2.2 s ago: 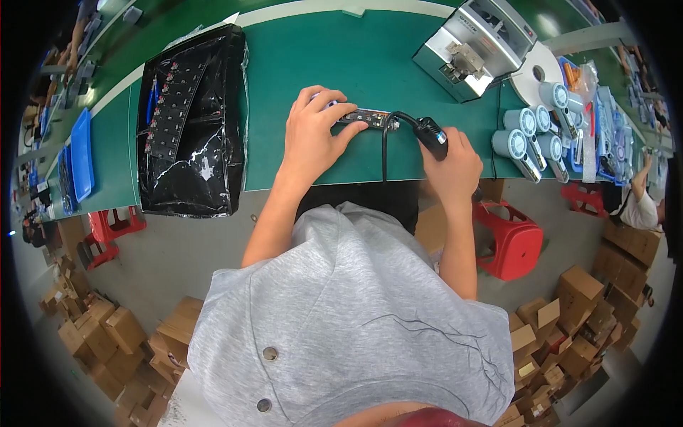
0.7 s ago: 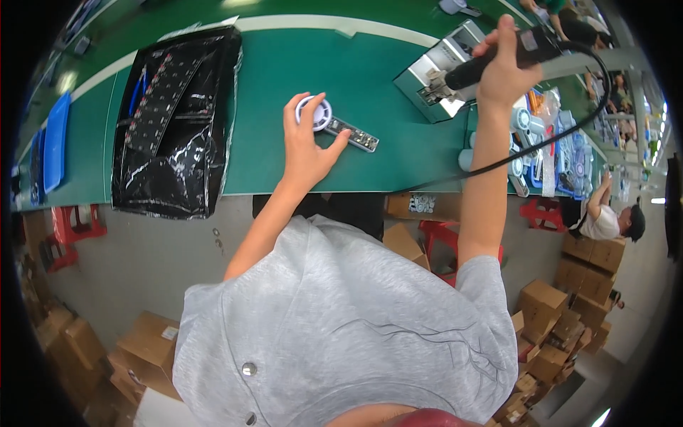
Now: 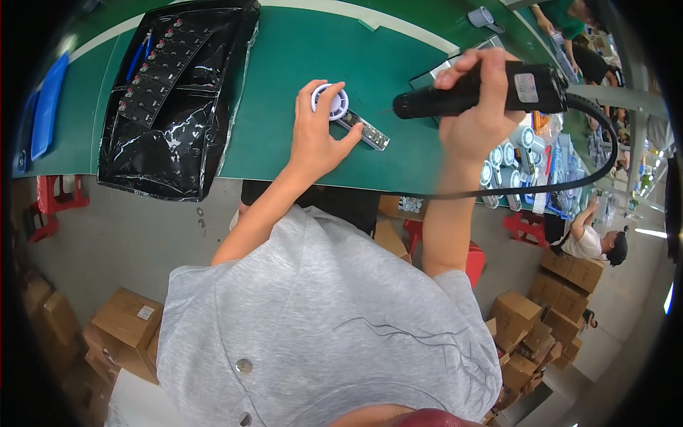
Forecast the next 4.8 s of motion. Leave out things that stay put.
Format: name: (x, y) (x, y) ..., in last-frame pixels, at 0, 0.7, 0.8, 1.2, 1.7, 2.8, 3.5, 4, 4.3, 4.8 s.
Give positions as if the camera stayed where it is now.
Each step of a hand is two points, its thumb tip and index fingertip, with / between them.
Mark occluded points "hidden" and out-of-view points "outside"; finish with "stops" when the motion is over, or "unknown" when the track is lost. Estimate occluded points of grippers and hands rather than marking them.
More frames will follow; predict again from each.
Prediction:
black corded electric screwdriver: (480, 93) (441, 65) (442, 66) (466, 75) (480, 102) (388, 130) (395, 124) (399, 124) (397, 124) (382, 129)
left hand: (357, 125)/(344, 86) (360, 121)/(342, 87) (359, 123)/(343, 88) (355, 117)/(343, 88) (349, 129)/(344, 93) (346, 129)/(351, 102) (346, 133)/(351, 117) (345, 132)/(348, 120) stops
right hand: (492, 50)/(478, 54) (434, 18)/(425, 32) (435, 19)/(426, 32) (472, 34)/(460, 36) (438, 82)/(450, 84) (373, 139)/(382, 124) (372, 142)/(386, 129) (381, 147)/(390, 128) (373, 145)/(389, 129) (371, 145)/(384, 130)

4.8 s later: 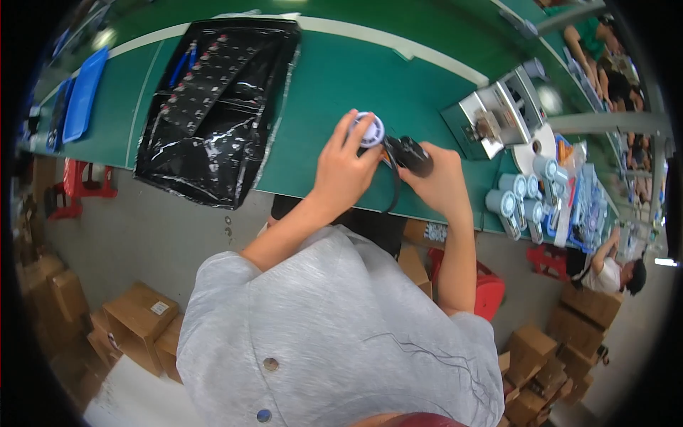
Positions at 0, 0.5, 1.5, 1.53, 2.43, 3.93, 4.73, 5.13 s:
black corded electric screwdriver: (412, 157) (445, 138) (468, 134) (469, 134) (429, 147) (537, 117) (569, 129) (598, 158)
lavender handheld fan with open handle: (379, 143) (407, 113) (415, 103) (413, 103) (391, 140) (379, 143) stops
left hand: (378, 157)/(377, 148) (405, 150)/(401, 137) (419, 147)/(415, 137) (418, 147)/(413, 136) (382, 169)/(386, 152) (377, 171)/(388, 152) (376, 172)/(388, 153) unknown
right hand: (401, 171)/(414, 158) (426, 148)/(428, 134) (446, 142)/(452, 134) (445, 141)/(452, 132) (404, 167)/(418, 156) (575, 73)/(565, 87) (601, 98)/(592, 94) (625, 135)/(622, 140)

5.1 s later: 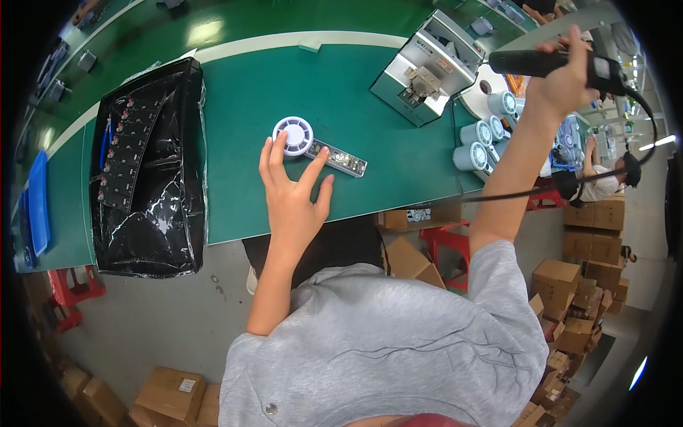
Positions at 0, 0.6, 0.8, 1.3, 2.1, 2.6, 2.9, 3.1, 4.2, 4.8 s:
black corded electric screwdriver: (555, 67) (449, 52) (389, 56) (357, 74) (355, 83) (354, 89) (456, 60) (458, 57) (461, 114) (461, 121)
right hand: (573, 31)/(572, 38) (441, 3)/(445, 9) outside/(369, 6) (351, 16)/(355, 23) (309, 43)/(322, 48) (306, 46)/(323, 52) outside outside/(481, 3) (425, 77)/(435, 84) (405, 128)/(422, 109)

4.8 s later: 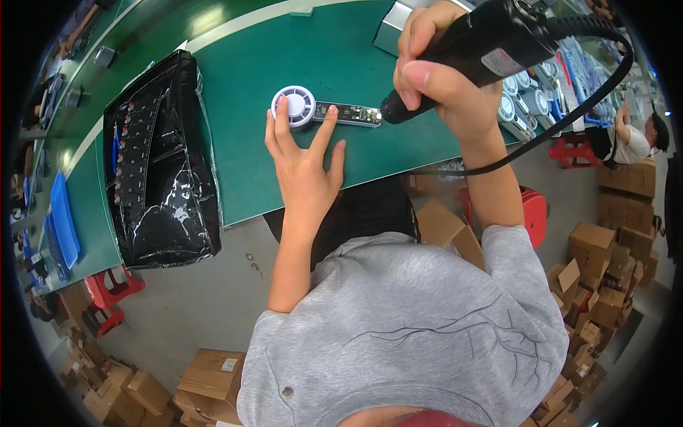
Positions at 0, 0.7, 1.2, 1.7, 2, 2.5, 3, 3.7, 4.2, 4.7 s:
black corded electric screwdriver: (470, 59) outside (461, 32) (456, 35) (457, 35) outside (397, 1) (334, 21) (334, 22) (343, 24)
right hand: (402, 73)/(421, 50) outside outside outside/(431, 13) outside/(428, 6) outside outside outside/(277, 19) (262, 0)/(278, 19) (262, 46)/(284, 37)

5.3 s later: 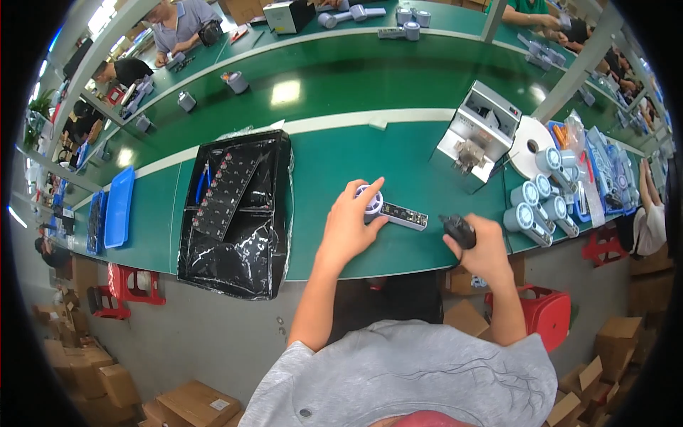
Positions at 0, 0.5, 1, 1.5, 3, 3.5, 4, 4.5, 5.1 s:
black corded electric screwdriver: (460, 231) (462, 243) (460, 237) (461, 220) (470, 207) (451, 222) stops
lavender handheld fan with open handle: (386, 209) (356, 56) (348, 56) (381, 54) stops
lavender handheld fan with open handle: (235, 81) (235, 81) (235, 81) (235, 81) (235, 81) (235, 81) (235, 81) (264, 78) (325, 122)
left hand: (385, 222)/(381, 182) (350, 62)/(332, 49) (336, 66)/(335, 43) (334, 250)/(336, 236) (347, 273)/(343, 272) (385, 305)/(377, 305) (380, 193)/(366, 195) (271, 66)/(246, 88) (302, 141)/(311, 124)
right hand: (448, 238)/(464, 230) (439, 242)/(455, 232) (435, 237)/(448, 226) (451, 231)/(464, 219) (458, 223)/(475, 218) (445, 231)/(459, 224) stops

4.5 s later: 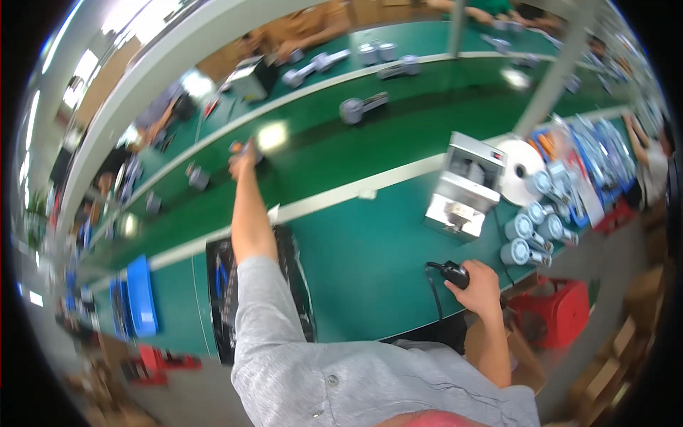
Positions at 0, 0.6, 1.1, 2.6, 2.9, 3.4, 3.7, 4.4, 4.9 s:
lavender handheld fan with open handle: (248, 153) (319, 214) (379, 294) (366, 294) (371, 291) stops
small black circuit board: hidden (335, 204) (385, 301) (395, 296) (395, 299) (396, 290) stops
left hand: (251, 139)/(232, 163) (301, 232)/(305, 210) (367, 293)/(373, 275) (381, 298)/(379, 288) (377, 296)/(378, 290) (373, 296)/(375, 290) (373, 293)/(358, 274) (380, 290)/(363, 272) (376, 288)/(369, 275)
right hand: (450, 283)/(464, 273) (449, 280)/(463, 271) (445, 280)/(459, 263) (394, 304)/(397, 287) (395, 304)/(398, 293) (409, 301)/(400, 289) (412, 298)/(398, 286) (408, 295)/(388, 283) (411, 307)/(406, 305)

